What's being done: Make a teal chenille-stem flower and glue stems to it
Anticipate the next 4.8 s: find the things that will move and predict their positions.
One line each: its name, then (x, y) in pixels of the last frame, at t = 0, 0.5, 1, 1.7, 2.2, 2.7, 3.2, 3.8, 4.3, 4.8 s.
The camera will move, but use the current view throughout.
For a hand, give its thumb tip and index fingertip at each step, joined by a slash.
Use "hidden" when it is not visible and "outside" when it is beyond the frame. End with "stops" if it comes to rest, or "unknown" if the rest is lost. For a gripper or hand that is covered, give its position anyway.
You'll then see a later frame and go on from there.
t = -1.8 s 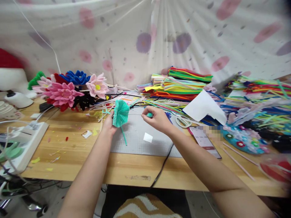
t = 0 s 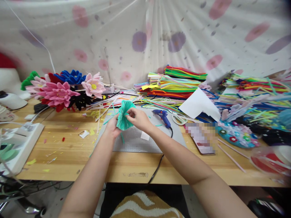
left hand: (124, 112)/(127, 109) (124, 112)/(127, 110) (125, 112)/(126, 111) (124, 113)/(126, 110) (122, 111)/(125, 109) (127, 113)/(128, 110) (125, 113)/(127, 110) (123, 114)/(121, 117) (125, 113)/(124, 117) (121, 114)/(119, 112)

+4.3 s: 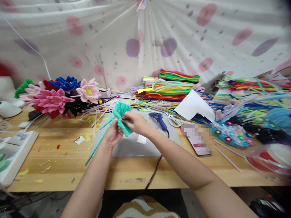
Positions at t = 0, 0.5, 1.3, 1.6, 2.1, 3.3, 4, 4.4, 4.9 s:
teal chenille-stem flower: (121, 117) (118, 115) (127, 111) (121, 110) (121, 113) (123, 124) (123, 123) (120, 121) (117, 121)
small teal chenille flower center: hidden hidden hidden hidden (122, 113) hidden hidden hidden (117, 121)
left hand: (121, 118)/(119, 122) (116, 119)/(114, 117) (124, 119)/(128, 122) (126, 116)/(126, 116) (124, 117)/(122, 116) (124, 131)/(126, 129) (122, 127)/(122, 126) (121, 129)/(123, 130) (119, 127)/(121, 123)
right hand: (124, 121)/(123, 123) (126, 118)/(124, 116) (131, 119)/(131, 116) (131, 113)/(133, 107) (125, 121)/(127, 121) (126, 125)/(130, 128) (126, 124)/(129, 126) (122, 125)/(127, 128) (126, 117)/(128, 118)

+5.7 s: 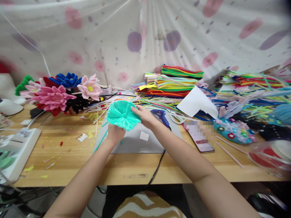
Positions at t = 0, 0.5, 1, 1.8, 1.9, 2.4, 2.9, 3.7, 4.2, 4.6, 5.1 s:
teal chenille-stem flower: (123, 115) (116, 108) (115, 108) (110, 106) (103, 106) (105, 107) (110, 109) (98, 107) (99, 108) (105, 109) (106, 109)
thin pale pink stick: hidden hidden hidden (123, 122) (123, 124) (118, 122) (114, 128) (107, 138) (110, 135) hidden hidden
left hand: (126, 123)/(125, 122) (123, 113)/(124, 112) (120, 114)/(123, 112) (114, 111)/(116, 112) (109, 111)/(111, 111) (108, 111)/(109, 112) (114, 113)/(114, 114) (100, 113)/(101, 114) (102, 114)/(104, 114) (108, 114)/(109, 114) (108, 114)/(109, 114)
right hand: (131, 107)/(130, 109) (123, 122)/(125, 120) (124, 116)/(126, 120) (123, 123)/(123, 125) (124, 126)/(123, 127) (124, 128)/(126, 129) (120, 124)/(119, 124) (125, 124)/(126, 125) (124, 122)/(124, 121) (139, 106)/(138, 105) (142, 101)/(141, 100)

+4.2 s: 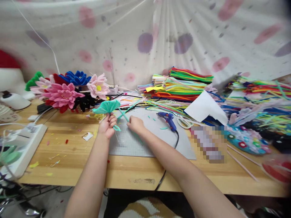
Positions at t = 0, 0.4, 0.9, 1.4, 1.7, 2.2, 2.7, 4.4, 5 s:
teal chenille-stem flower: (107, 107) (111, 108) (113, 108) (111, 108) (113, 110) (120, 113) (121, 111) (113, 110) (113, 109)
bright yellow stem stick: hidden hidden hidden (129, 87) (146, 118) (146, 144) (144, 144) hidden hidden
left hand: (109, 113)/(111, 114) (114, 113)/(115, 114) (114, 114)/(115, 114) (113, 114)/(114, 113) (115, 116)/(116, 115) (124, 117)/(128, 115) (124, 117)/(126, 115) (116, 116)/(119, 114) (116, 115)/(118, 112)
right hand: (129, 123)/(130, 122) (146, 107)/(144, 107) (148, 102)/(147, 102) (130, 87)/(127, 86) (132, 82)/(129, 84) (128, 120)/(128, 122) (126, 119)/(126, 122) (155, 99)/(155, 98) (155, 101)/(154, 100)

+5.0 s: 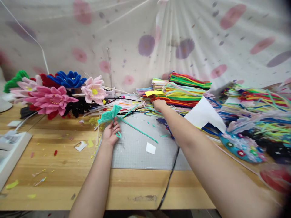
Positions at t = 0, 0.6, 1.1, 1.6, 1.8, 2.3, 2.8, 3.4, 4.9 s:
teal chenille-stem flower: (110, 114) (110, 114) (109, 114) (110, 114) (110, 115) (110, 117) (118, 118) (118, 117) (98, 120)
pale yellow stem stick: hidden hidden hidden hidden (159, 117) (155, 143) (152, 167) (152, 169) (137, 147)
left hand: (113, 121)/(115, 118) (114, 120)/(115, 118) (114, 121)/(115, 118) (114, 121)/(116, 118) (115, 121)/(116, 119) (115, 123)/(116, 121) (122, 124)/(124, 122) (120, 124)/(122, 123) (104, 122)/(105, 124)
right hand: (155, 106)/(153, 105) (157, 107)/(155, 106) (156, 106)/(154, 105) (140, 99)/(139, 99) (124, 104)/(121, 103) (123, 127)/(125, 126) (127, 128)/(128, 126) (124, 129)/(126, 128) (124, 140)/(124, 145)

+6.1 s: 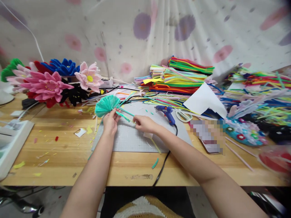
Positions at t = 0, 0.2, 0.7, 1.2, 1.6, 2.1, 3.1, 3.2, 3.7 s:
teal chenille-stem flower: (107, 105) (108, 106) (105, 106) (105, 104) (103, 106) (102, 106) (119, 103) (119, 103) (117, 101)
pale yellow stem stick: (135, 124) (136, 124) (134, 123) (133, 123) (132, 123) (136, 118) (147, 127) stops
blue hot glue gun: (167, 112) (167, 112) (167, 112) (167, 112) (167, 112) (167, 112) (166, 110) (170, 107) (155, 115)
left hand: (116, 109)/(116, 109) (115, 110)/(117, 109) (115, 109)/(116, 109) (113, 109)/(113, 109) (112, 110)/(112, 110) (111, 109)/(111, 110) (132, 119)/(129, 109) (133, 120)/(130, 110) (134, 117)/(126, 107)
right hand: (137, 126)/(133, 124) (138, 126)/(135, 124) (139, 126)/(139, 127) (140, 127)/(141, 129) (139, 127)/(140, 129) (144, 123)/(145, 124) (161, 113)/(163, 114) (164, 109)/(164, 111) (149, 123)/(149, 119)

